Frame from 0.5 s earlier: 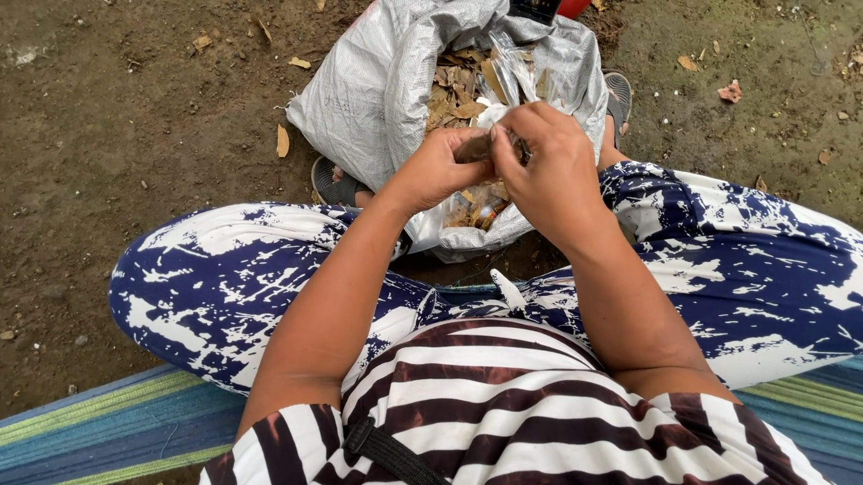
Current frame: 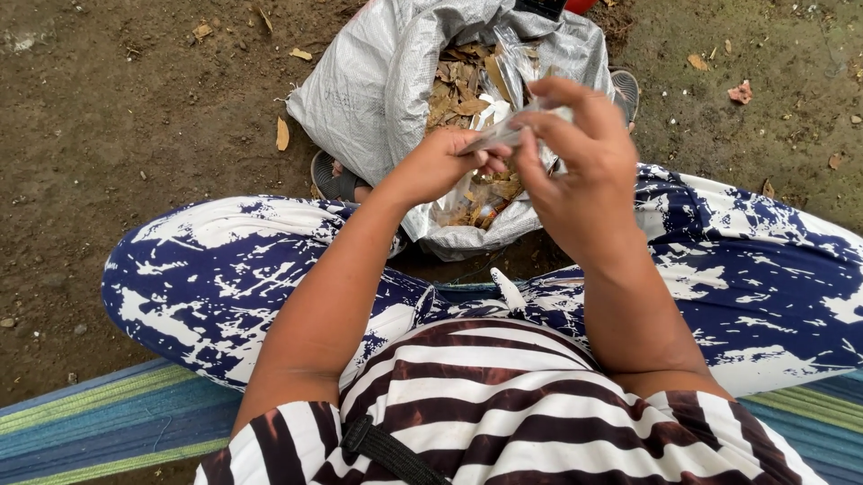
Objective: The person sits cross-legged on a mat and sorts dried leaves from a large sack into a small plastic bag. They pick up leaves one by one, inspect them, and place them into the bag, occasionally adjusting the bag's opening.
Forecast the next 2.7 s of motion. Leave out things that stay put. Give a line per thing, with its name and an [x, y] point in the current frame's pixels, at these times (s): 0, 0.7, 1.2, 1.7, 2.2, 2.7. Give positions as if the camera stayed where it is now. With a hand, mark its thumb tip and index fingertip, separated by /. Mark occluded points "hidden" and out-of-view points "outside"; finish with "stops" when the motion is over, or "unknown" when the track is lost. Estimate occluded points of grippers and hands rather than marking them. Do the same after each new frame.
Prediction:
small clear plastic bag of leaves: [494, 137] [448, 177] [432, 150] [453, 136] [476, 133] [457, 141]
left hand: [494, 162]/[499, 169] [477, 137]/[453, 167] [416, 67]/[437, 121] [466, 96]/[475, 114] [475, 125]/[475, 118] [468, 115]/[463, 106]
right hand: [515, 133]/[514, 124] [469, 196]/[459, 192] [454, 142]/[449, 139] [508, 89]/[496, 87] [492, 111]/[480, 110] [478, 126]/[463, 117]

